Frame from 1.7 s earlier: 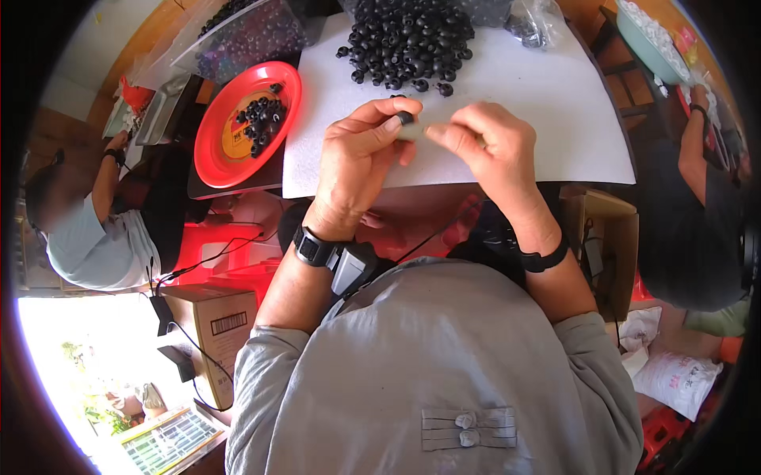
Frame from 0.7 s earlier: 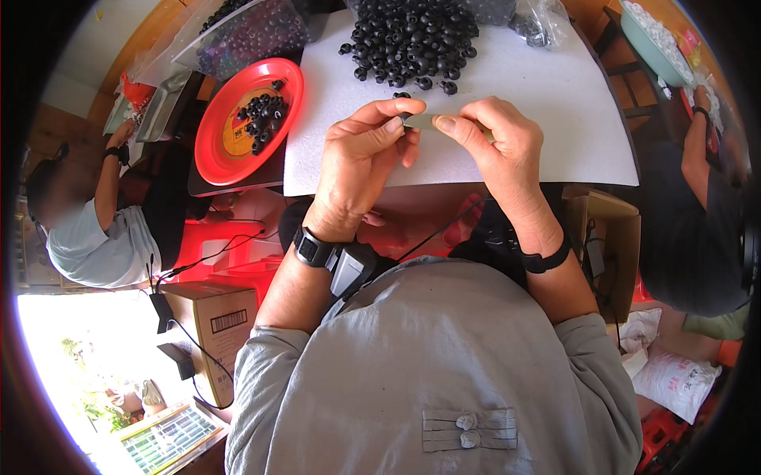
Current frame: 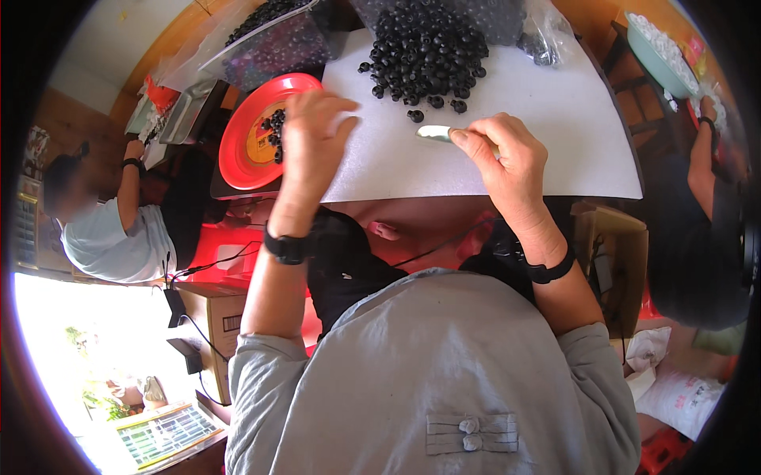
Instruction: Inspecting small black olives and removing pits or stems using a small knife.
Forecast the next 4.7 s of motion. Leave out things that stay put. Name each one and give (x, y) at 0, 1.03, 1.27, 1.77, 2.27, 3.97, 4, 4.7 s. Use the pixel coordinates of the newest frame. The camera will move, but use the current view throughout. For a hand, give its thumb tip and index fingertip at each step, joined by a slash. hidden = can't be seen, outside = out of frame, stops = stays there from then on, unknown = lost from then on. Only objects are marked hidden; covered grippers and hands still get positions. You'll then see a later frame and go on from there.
small knife: (452, 135) (464, 123) (468, 113) (470, 109) (490, 108) (460, 120) (460, 120) (458, 126)
black olive: (415, 115) (439, 125) (469, 168) (462, 138) hidden (431, 129) stops
left hand: (352, 124)/(354, 108) (423, 123)/(436, 116) (424, 120)/(437, 113) (459, 150)/(462, 132) (474, 136)/(469, 125) (421, 130)/(435, 118) stops
right hand: (457, 133)/(473, 140) (472, 124)/(475, 122) (472, 116)/(483, 119) (476, 116)/(489, 119) (490, 114)/(502, 115) (460, 124)/(476, 129) (460, 124)/(476, 129) (457, 131)/(475, 135)

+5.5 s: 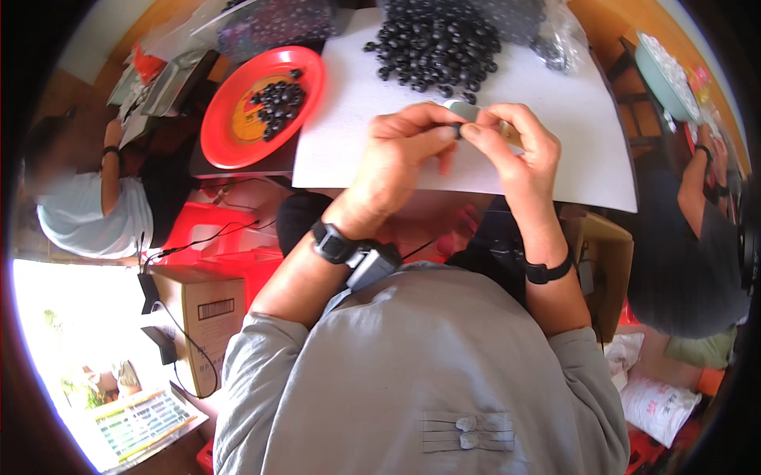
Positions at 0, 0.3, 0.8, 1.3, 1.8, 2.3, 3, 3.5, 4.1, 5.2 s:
small knife: (478, 115) (483, 122) (479, 131) (474, 136) (474, 139) (473, 140) (476, 132) (477, 134) (481, 107) (481, 102)
black olive: (457, 129) (474, 150) (301, 102) hidden hidden hidden hidden hidden hidden hidden
black olive: hidden hidden hidden hidden hidden hidden (376, 116) (390, 118) (458, 126) (446, 127)
left hand: (449, 133)/(460, 122) (467, 148)/(478, 144) (297, 106)/(306, 89) (285, 99)/(296, 85) (290, 95)/(291, 86) (288, 99)/(295, 88) (366, 122)/(374, 106) (379, 126)/(393, 111) (453, 135)/(458, 120) (441, 129)/(461, 125)
right hand: (469, 125)/(486, 125) (472, 131)/(488, 128) (470, 139)/(489, 136) (464, 142)/(482, 138) (464, 144)/(482, 142) (462, 147)/(482, 143) (466, 139)/(487, 134) (469, 140)/(490, 137) (471, 116)/(484, 114) (478, 116)/(485, 112)

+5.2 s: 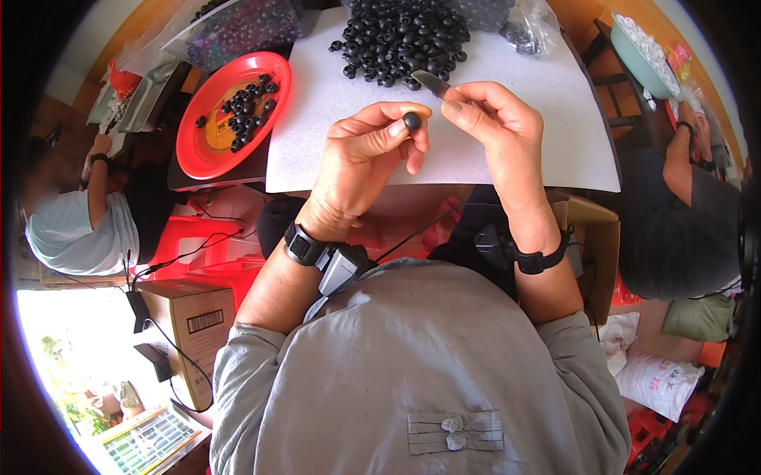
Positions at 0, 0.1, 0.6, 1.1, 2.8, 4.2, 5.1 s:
small knife: (447, 91) (444, 94) (438, 109) (447, 114) (445, 116) (499, 95) (497, 109)
black olive: (438, 89) (438, 89) (438, 89) (438, 89) (438, 89) (437, 90) (423, 111)
left hand: (406, 122)/(427, 116) (402, 120)/(426, 111) (395, 115)/(418, 109) (393, 112)/(417, 101) (391, 112)/(409, 95) (414, 94)/(426, 84) (413, 114)/(423, 102)
right hand: (444, 106)/(452, 101) (442, 109)/(450, 106) (432, 120)/(446, 116) (437, 121)/(457, 120) (435, 126)/(458, 125) (493, 104)/(504, 106) (488, 115)/(502, 112)

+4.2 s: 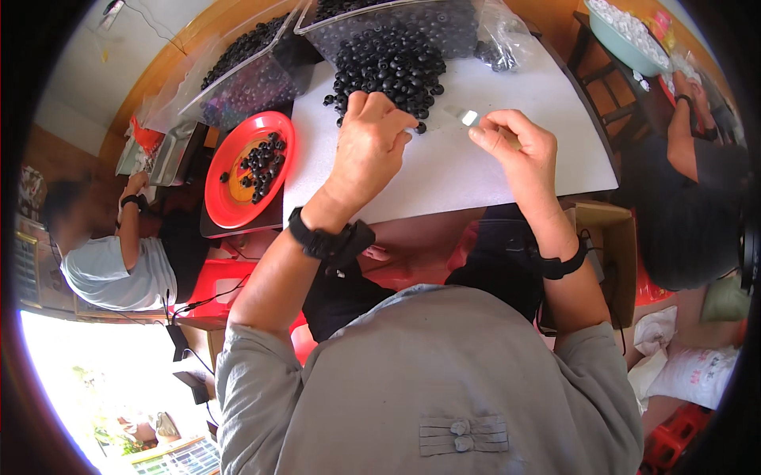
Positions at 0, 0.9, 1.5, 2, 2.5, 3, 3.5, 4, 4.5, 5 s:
small knife: (476, 120) (475, 134) (439, 139) (436, 141) (436, 145) (436, 145) (437, 145) (435, 147) (427, 168) (435, 145)
black olive: (420, 127) (411, 148) (401, 148) (391, 147) (393, 152) stops
left hand: (402, 134)/(410, 123) (405, 152)/(411, 140) (391, 148)/(400, 137) (382, 149)/(396, 134) (385, 152)/(400, 135) stops
right hand: (470, 130)/(483, 129) (467, 142)/(481, 136) (425, 151)/(451, 152) (426, 152)/(448, 151) (426, 156)/(446, 152) (426, 156)/(447, 151) (426, 155)/(448, 151) (426, 158)/(448, 154) (423, 170)/(440, 163) (428, 154)/(445, 150)

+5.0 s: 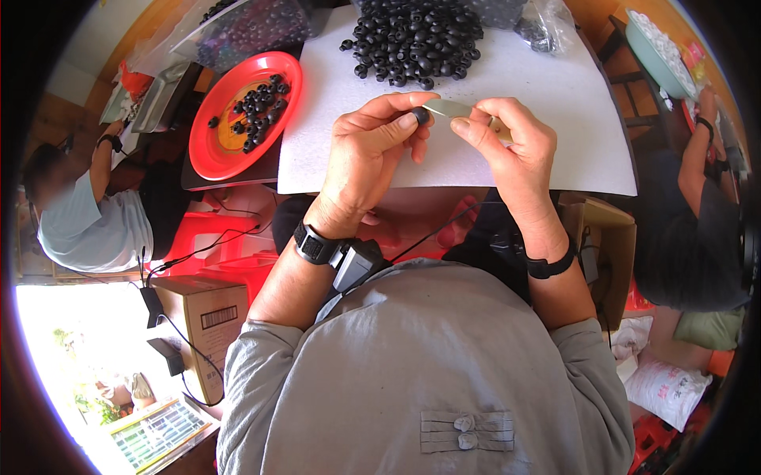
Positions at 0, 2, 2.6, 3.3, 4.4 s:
small knife: (467, 112) (469, 113) (462, 122) (464, 127) (460, 129)
left hand: (410, 114)/(427, 97) (418, 101)/(440, 58) (379, 123)/(386, 92) (375, 115)/(371, 96) (377, 111)/(379, 103)

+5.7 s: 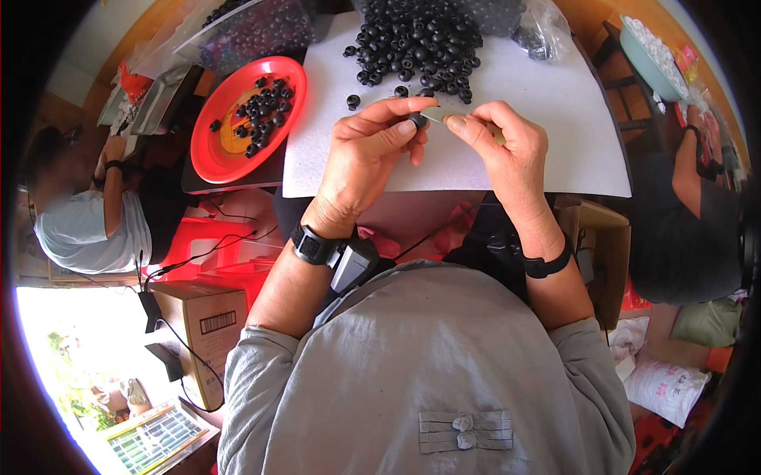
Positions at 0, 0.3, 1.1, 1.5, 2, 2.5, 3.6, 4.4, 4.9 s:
small knife: (459, 118) (459, 117) (458, 120) (455, 121) (452, 125) (456, 122) (461, 124) (569, 86) (552, 63)
black olive: (417, 120) (418, 121) (414, 120) (418, 124) (415, 127) (417, 124) (363, 104) hidden hidden
left hand: (412, 125)/(428, 102) (410, 125)/(425, 103) (408, 125)/(423, 104) (410, 127)/(427, 106) (408, 128)/(424, 111) (409, 126)/(424, 106) (357, 110)/(366, 86) (288, 416)/(300, 358) (306, 413)/(335, 363)
right hand: (452, 118)/(476, 129) (452, 118)/(474, 131) (454, 120)/(475, 130) (450, 121)/(474, 131) (445, 127)/(474, 137) (454, 123)/(474, 130) (455, 124)/(478, 132) (533, 97)/(552, 93) (514, 117)/(534, 87)

